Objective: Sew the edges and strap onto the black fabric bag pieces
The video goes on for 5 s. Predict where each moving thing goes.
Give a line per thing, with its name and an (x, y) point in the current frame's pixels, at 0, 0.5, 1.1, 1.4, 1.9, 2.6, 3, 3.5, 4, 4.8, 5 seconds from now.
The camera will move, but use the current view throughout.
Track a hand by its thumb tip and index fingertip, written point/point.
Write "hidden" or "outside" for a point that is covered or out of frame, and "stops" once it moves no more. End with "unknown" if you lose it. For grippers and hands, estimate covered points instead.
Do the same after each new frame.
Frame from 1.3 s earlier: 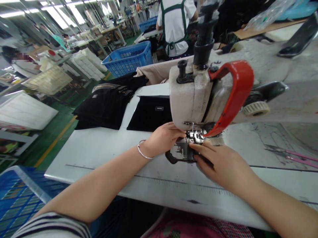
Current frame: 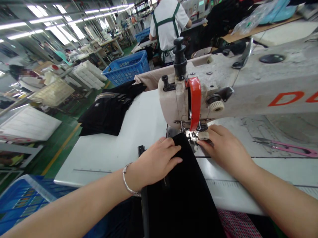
black fabric pouch: (176, 192) (166, 184) (166, 173) (165, 173) (163, 170) (167, 175) (168, 177) (168, 178) (168, 176) (166, 172) (166, 162)
left hand: (182, 162)/(186, 151) (176, 149)/(186, 139) (177, 227)/(192, 213) (162, 215)/(173, 208) (152, 210)/(159, 204) outside/(190, 231) (132, 202)/(120, 183) outside/(202, 235) outside/(199, 235) (192, 229)/(194, 226) (189, 214)/(192, 212)
right hand: (201, 142)/(200, 140) (195, 160)/(184, 153) (208, 224)/outside (195, 217)/(184, 211) (178, 174)/(179, 177) outside (190, 233)/(194, 236) outside outside outside/(195, 226) (208, 220)/(193, 211)

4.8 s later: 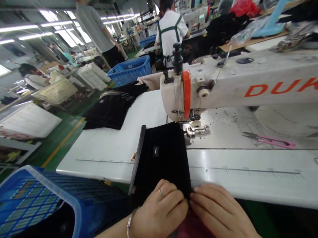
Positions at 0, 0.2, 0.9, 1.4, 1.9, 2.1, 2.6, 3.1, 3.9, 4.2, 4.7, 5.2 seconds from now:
black fabric pouch: (164, 161) (164, 152) (163, 131) (161, 120) (160, 111) (160, 111) (151, 123) (162, 169) (158, 155) (158, 153) (157, 141) (155, 126)
left hand: (184, 208)/(187, 207) (182, 196)/(185, 196) (180, 162)/(187, 162) (178, 143)/(184, 143) (176, 129)/(180, 132) (176, 128)/(180, 132) (173, 139)/(177, 133) (177, 150)/(184, 140) (187, 182)/(192, 164) (189, 184)/(194, 166) (185, 167)/(188, 155) (180, 146)/(184, 138)
right hand: (201, 216)/(188, 206) (199, 200)/(187, 194) (193, 171)/(184, 162) (190, 151)/(184, 144) (189, 143)/(184, 139) (189, 142)/(183, 140) (198, 139)/(197, 138) (192, 145)/(188, 145) (205, 170)/(214, 179) (204, 164)/(205, 173) (195, 150)/(185, 150) (195, 144)/(185, 139)

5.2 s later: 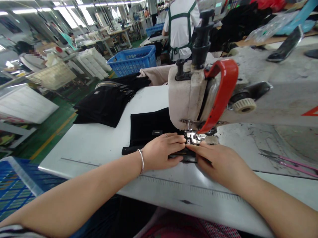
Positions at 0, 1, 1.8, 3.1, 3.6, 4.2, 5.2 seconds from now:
black fabric pouch: (155, 129) (156, 123) (154, 120) (156, 120) (127, 170) (109, 185) (120, 222)
left hand: (182, 157)/(188, 148) (182, 147)/(187, 147) (181, 138)/(184, 139) (181, 140)/(182, 134) (100, 199)/(104, 196) (65, 223)/(80, 183) outside/(41, 198)
right hand: (199, 156)/(188, 148) (194, 151)/(190, 148) (196, 145)/(191, 143) (198, 145)/(191, 139) (196, 150)/(188, 144) outside outside

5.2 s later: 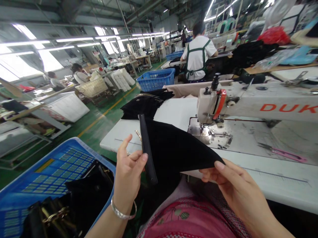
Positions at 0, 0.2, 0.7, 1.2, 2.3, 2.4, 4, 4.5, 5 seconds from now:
black fabric pouch: (176, 151) (185, 153) (184, 173) (185, 176) (189, 168) (189, 168) (186, 172) (179, 171) (184, 172)
left hand: (145, 154)/(137, 140) (150, 164)/(154, 152) (155, 148)/(156, 139) (159, 153)/(159, 147) (165, 169)/(171, 167) (166, 169)/(171, 167) (167, 179)/(177, 177) (161, 175)/(173, 174) (166, 184)/(174, 184)
right hand: (215, 164)/(207, 168) (223, 160)/(216, 151) (223, 160)/(221, 155) (225, 162)/(224, 156) (229, 158)/(228, 152) (229, 158)/(228, 153) (230, 160)/(227, 152) unknown

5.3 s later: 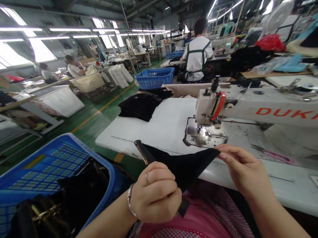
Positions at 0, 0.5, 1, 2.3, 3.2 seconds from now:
black fabric pouch: (181, 169) (181, 171) (183, 174) (192, 184) (190, 183)
pink thread snips: (274, 155) (274, 155) (274, 155) hidden (223, 209)
left hand: (176, 194)/(181, 198) (178, 191)/(180, 196) (182, 192)/(186, 193) (187, 187)/(191, 201) (189, 192)/(193, 200)
right hand: (221, 155)/(221, 150) (213, 169)/(215, 160) (206, 183)/(197, 180) unknown

